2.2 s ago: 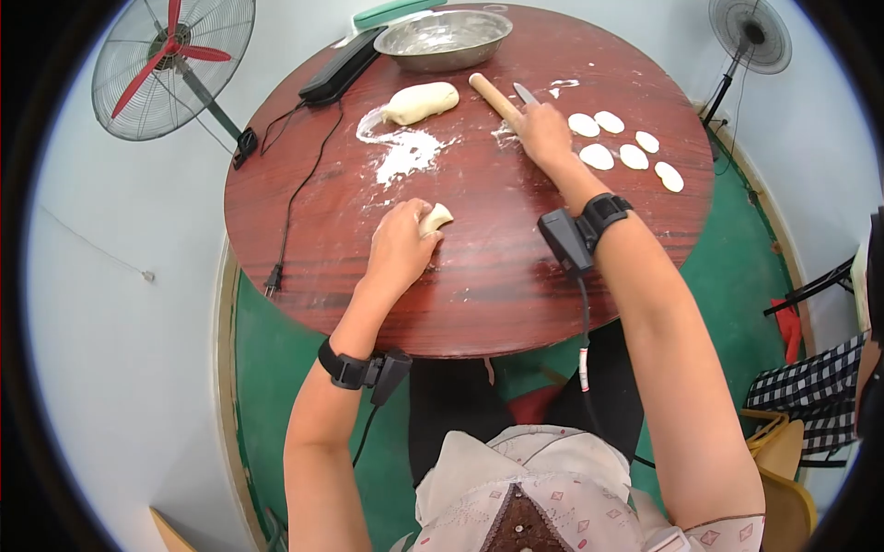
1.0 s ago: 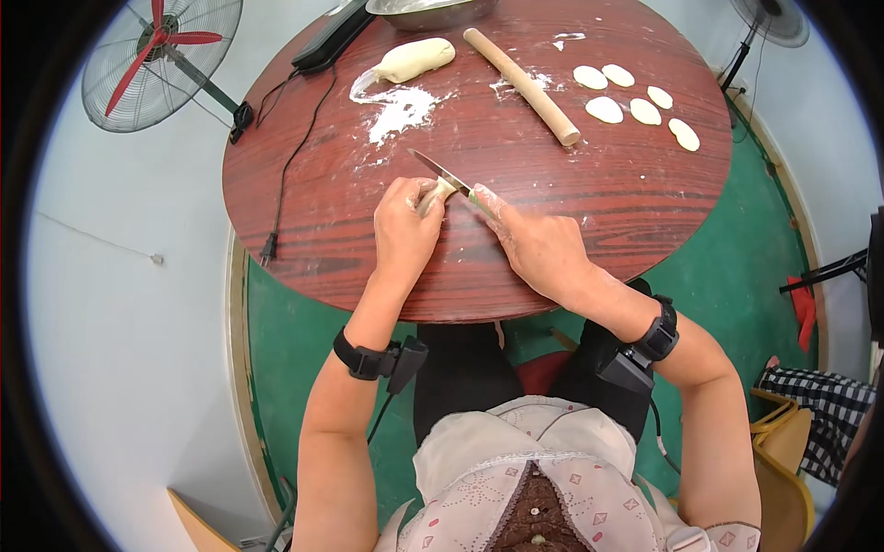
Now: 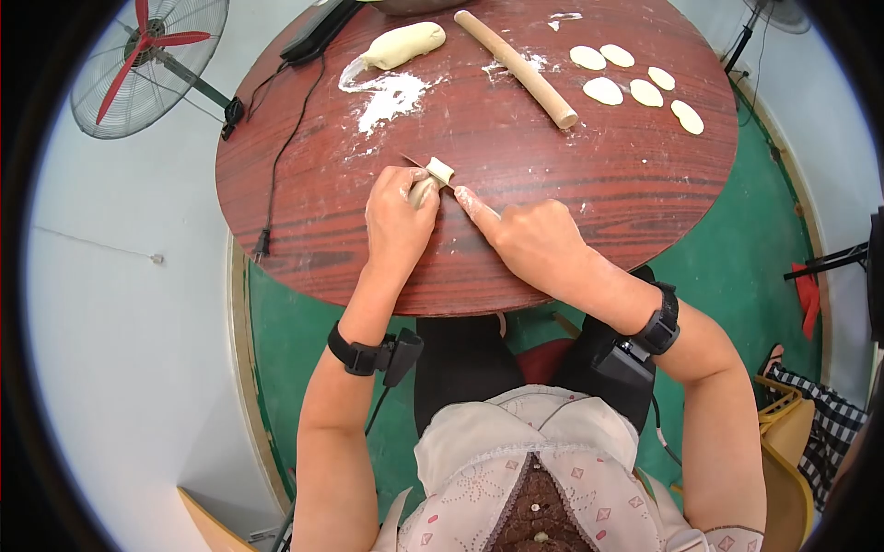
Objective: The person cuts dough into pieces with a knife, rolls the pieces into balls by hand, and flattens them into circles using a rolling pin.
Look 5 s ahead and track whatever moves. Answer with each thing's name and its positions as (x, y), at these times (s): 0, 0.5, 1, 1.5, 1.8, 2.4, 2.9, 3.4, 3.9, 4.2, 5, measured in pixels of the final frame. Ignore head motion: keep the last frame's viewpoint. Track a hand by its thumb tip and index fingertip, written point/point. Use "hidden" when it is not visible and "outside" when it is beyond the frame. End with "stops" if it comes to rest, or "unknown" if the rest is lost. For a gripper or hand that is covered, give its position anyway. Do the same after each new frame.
green-handled knife: (450, 189) (463, 170) (511, 117) (553, 51) (535, 42) stops
narrow dough strip: (420, 190) (345, 159) (308, 173) stops
small dough piece: (441, 170) (441, 170) (444, 175) (442, 107) (451, 86) (474, 101) (468, 97) (467, 100) (472, 95) (466, 97) (376, 100)
left hand: (429, 185)/(423, 175) (352, 154)/(342, 152) (450, 197)/(449, 146) (432, 98)/(441, 98) (432, 80)/(443, 76) (462, 88)/(473, 84) (461, 90)/(470, 84) (461, 88)/(474, 93) (464, 85)/(477, 89) (459, 88)/(472, 90) (379, 94)/(378, 92)
right hand: (497, 227)/(469, 187) (493, 209)/(484, 165) (543, 152)/(538, 128) (561, 57)/(568, 47) (540, 42)/(553, 32) (453, 113)/(453, 92) (460, 106)/(453, 83) (466, 106)/(465, 89) (469, 103)/(465, 85) (461, 119)/(455, 92) (467, 110)/(471, 81)

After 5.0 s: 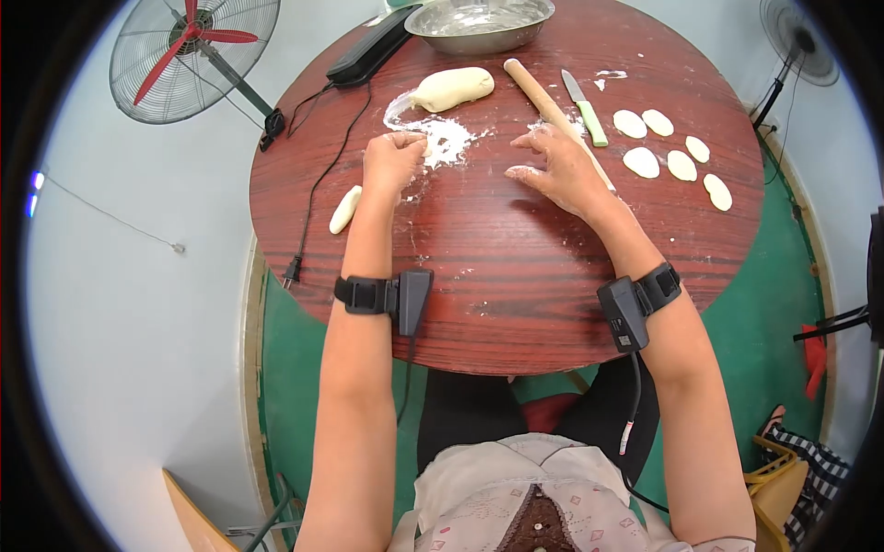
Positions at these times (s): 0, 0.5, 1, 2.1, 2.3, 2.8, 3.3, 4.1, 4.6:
small dough piece: (421, 144) (448, 154) (440, 146) (449, 140) (448, 143) (445, 150) (495, 184) (504, 228) (496, 226)
left hand: (426, 141)/(425, 138) (446, 148)/(440, 148) (438, 139)/(435, 145) (463, 164)/(459, 137) (469, 189)/(458, 153) (452, 156)/(447, 146) (485, 183)/(483, 176) (493, 261)/(501, 227) (510, 272)/(500, 233)
right hand: (512, 173)/(518, 144) (516, 169)/(520, 150) (520, 162)/(523, 149) (523, 160)/(525, 151) (523, 162)/(524, 153) (526, 158)/(525, 149) (525, 159)/(525, 153) (518, 174)/(507, 167) (509, 260)/(496, 218)

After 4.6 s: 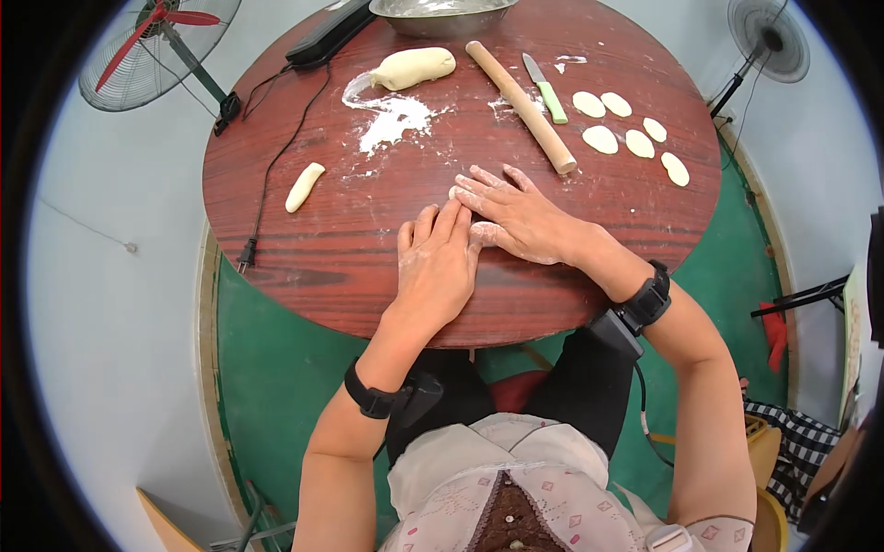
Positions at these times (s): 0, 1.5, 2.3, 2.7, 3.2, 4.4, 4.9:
wooden rolling pin: (522, 105) (522, 105) (497, 183) (508, 200) (508, 204) (504, 216) (480, 222)
small dough piece: (460, 196) (464, 191) (499, 222) (500, 224) (498, 226) (475, 229) (468, 212)
left hand: (474, 242)/(464, 203) (483, 243)/(467, 203) (505, 266)/(500, 234) (505, 267)/(499, 237) (501, 265)/(495, 239) (493, 282)/(475, 241) (503, 283)/(476, 240)
right hand: (474, 229)/(458, 189) (478, 199)/(466, 162) (574, 237)/(558, 195) (525, 204)/(520, 172) (527, 210)/(518, 176) (519, 231)/(522, 195) (502, 225)/(491, 198)

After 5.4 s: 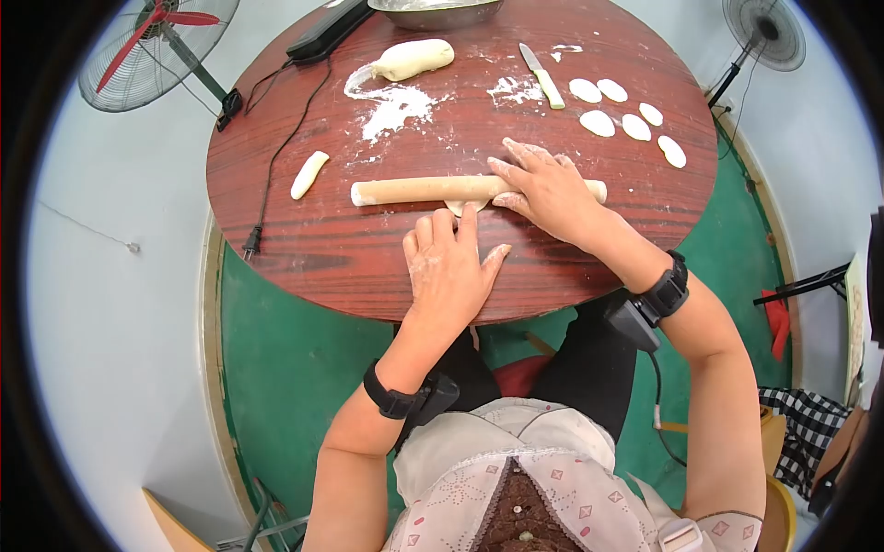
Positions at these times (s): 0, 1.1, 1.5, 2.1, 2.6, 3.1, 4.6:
wooden rolling pin: (479, 188) (508, 200) (514, 181) (558, 190) (537, 192) (537, 204) (511, 202)
small dough piece: (467, 206) (487, 213) (489, 202) (509, 203) (501, 203) (508, 218) (495, 208)
left hand: (501, 249)/(470, 206) (510, 269)/(486, 223) (506, 269)/(482, 222) (502, 266)/(507, 213) (524, 259)/(500, 208) (495, 263)/(491, 219) (517, 273)/(497, 235)
right hand: (499, 193)/(495, 159) (525, 210)/(525, 176) (526, 197)/(520, 162) (568, 209)/(566, 177) (544, 202)/(543, 171) (557, 225)/(547, 191) (512, 198)/(503, 166)

